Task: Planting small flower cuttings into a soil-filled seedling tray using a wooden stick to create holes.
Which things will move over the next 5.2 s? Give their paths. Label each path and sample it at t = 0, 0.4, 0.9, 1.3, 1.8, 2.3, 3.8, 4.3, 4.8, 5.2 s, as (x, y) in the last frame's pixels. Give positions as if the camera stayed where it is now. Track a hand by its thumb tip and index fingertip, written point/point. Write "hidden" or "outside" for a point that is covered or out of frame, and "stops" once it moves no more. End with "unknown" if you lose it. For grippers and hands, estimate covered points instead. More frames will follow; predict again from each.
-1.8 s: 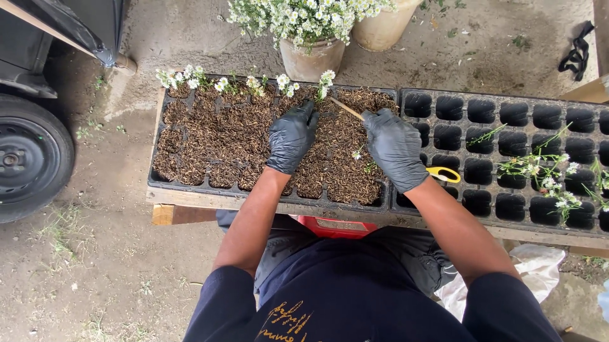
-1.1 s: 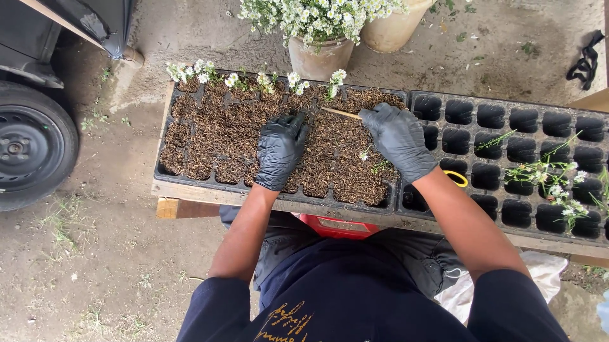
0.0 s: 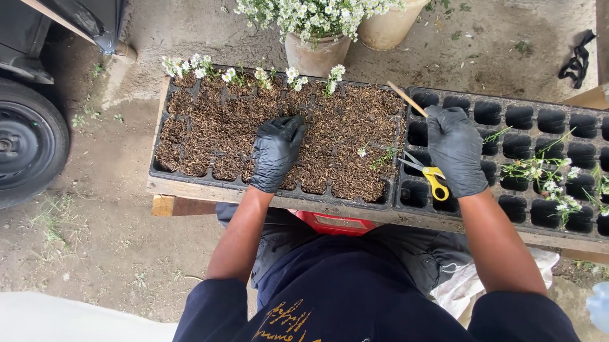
thin wooden stick: (408, 100) (405, 116) (408, 117) (396, 118) (384, 104) (374, 112) (361, 111) (363, 113) (360, 102) (354, 99)
left hand: (301, 130)/(302, 121) (365, 123)/(371, 111) (368, 128)/(373, 115) (342, 121)/(345, 121) (325, 139)/(326, 136) (317, 130)/(319, 126) (323, 106)/(320, 95) (334, 98)/(326, 72) (331, 95)/(324, 68) (327, 97)/(320, 73)
right hand: (430, 119)/(424, 112) (428, 133)/(424, 126) (429, 136)/(428, 130) (419, 134)/(416, 127) (406, 122)/(401, 115) (392, 132)/(387, 127) (389, 125)/(381, 117) (391, 128)/(381, 120) (384, 119)/(377, 112) (376, 115)/(370, 109)

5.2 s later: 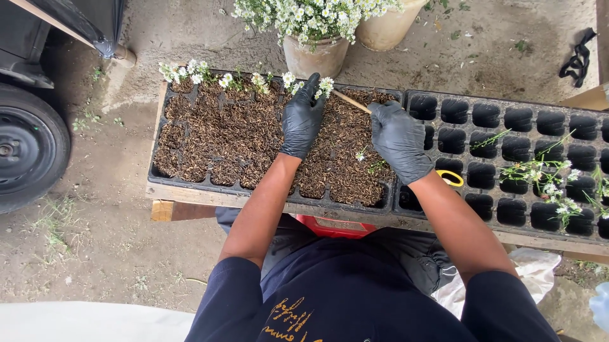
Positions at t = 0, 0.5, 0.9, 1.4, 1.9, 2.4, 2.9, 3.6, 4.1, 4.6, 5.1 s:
thin wooden stick: (353, 103) (358, 109) (355, 104) (350, 104) (355, 100) (354, 111) (359, 105) (361, 103) (349, 111) (348, 114) (318, 112)
left hand: (325, 101)/(318, 77) (323, 102)/(317, 79) (323, 104)/(317, 80) (323, 109)/(315, 82) (321, 107)/(316, 78) (321, 106)/(317, 79) (322, 105)/(315, 75) (321, 115)/(316, 102) (320, 124)/(325, 113) (321, 126)/(324, 112) (289, 119)/(290, 113)
right hand: (375, 119)/(368, 112) (386, 119)/(378, 113) (382, 117)/(373, 111) (373, 119)/(366, 111) (378, 116)/(370, 108) (376, 118)/(373, 116) (381, 119)/(375, 113) (386, 118)/(378, 109) (371, 121)/(369, 119) (373, 125)/(369, 122) (345, 124)/(339, 119)

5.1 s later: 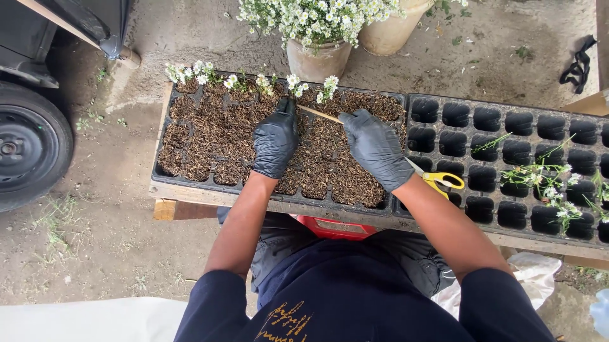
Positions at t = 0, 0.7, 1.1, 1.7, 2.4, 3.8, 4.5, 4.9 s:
thin wooden stick: (322, 114) (324, 115) (329, 113) (363, 104) (371, 134) (363, 111) (367, 104) (360, 99)
left hand: (293, 121)/(293, 115) (294, 116)/(293, 106) (296, 121)/(294, 115) (317, 121)/(317, 108) (312, 125)/(314, 110) (324, 119)/(321, 113) (323, 115)/(318, 110) (324, 115)/(320, 107)
right hand: (348, 127)/(342, 121) (351, 131)/(343, 121) (357, 132)/(350, 121) (388, 126)/(379, 117) (403, 135)/(394, 133) (393, 121)/(386, 112) (397, 119)/(386, 108) (384, 112)/(374, 102)

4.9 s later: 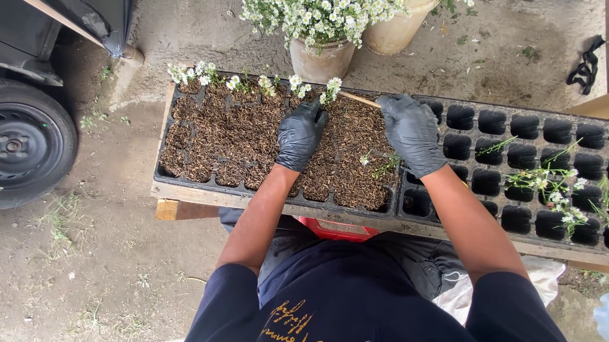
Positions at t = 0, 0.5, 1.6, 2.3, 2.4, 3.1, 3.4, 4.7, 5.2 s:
thin wooden stick: (362, 100) (363, 102) (350, 114) (367, 110) (367, 106) (364, 104) (377, 101) (362, 100) (355, 103)
right hand: (386, 113)/(376, 103) (393, 112)/(383, 107) (380, 122)/(371, 116) (396, 120)/(386, 112) (394, 119)/(384, 109) (391, 120)/(383, 111) (406, 117)/(397, 109) (388, 115)/(379, 107) (374, 110)/(371, 104)

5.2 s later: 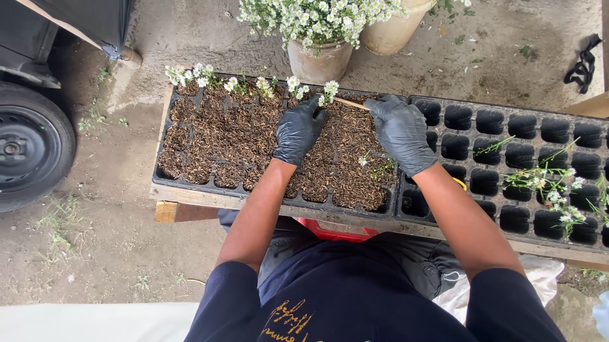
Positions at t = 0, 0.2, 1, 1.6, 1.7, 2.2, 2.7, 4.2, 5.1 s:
thin wooden stick: (354, 105) (355, 102) (366, 107) (323, 121) (322, 116) (322, 127) (324, 132) (315, 112) (316, 117)
left hand: (324, 114)/(319, 101) (325, 114)/(321, 101) (325, 125)/(318, 114) (298, 128)/(298, 114) (298, 129)/(297, 116) (302, 130)/(301, 123) (301, 129)/(297, 123) (297, 125)/(293, 107) (297, 122)/(291, 106)
right hand: (374, 111)/(370, 106) (377, 110)/(370, 104) (393, 123)/(384, 114) (354, 134)/(346, 127) (352, 131)/(344, 124) (350, 156)/(341, 135) (344, 164)/(342, 153) (332, 149)/(328, 129) (327, 145)/(334, 143)

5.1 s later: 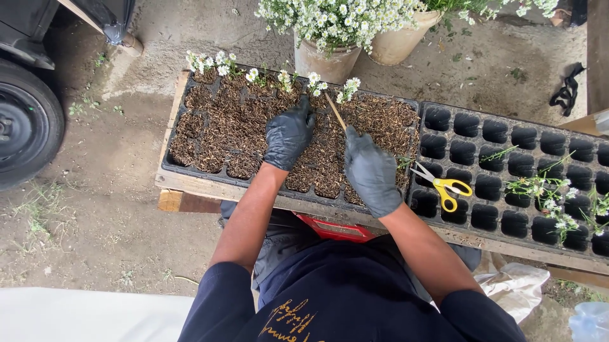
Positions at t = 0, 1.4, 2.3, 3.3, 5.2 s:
thin wooden stick: (337, 113) (293, 122) (252, 103) (287, 128) outside
left hand: (313, 118)/(309, 103) (279, 128)/(274, 115) (198, 106)/(193, 96) (245, 143)/(243, 129) (343, 227)/(341, 221)
right hand: (346, 142)/(352, 140) (321, 149)/(315, 142) (288, 119)/(276, 109) (322, 153)/(309, 138) outside

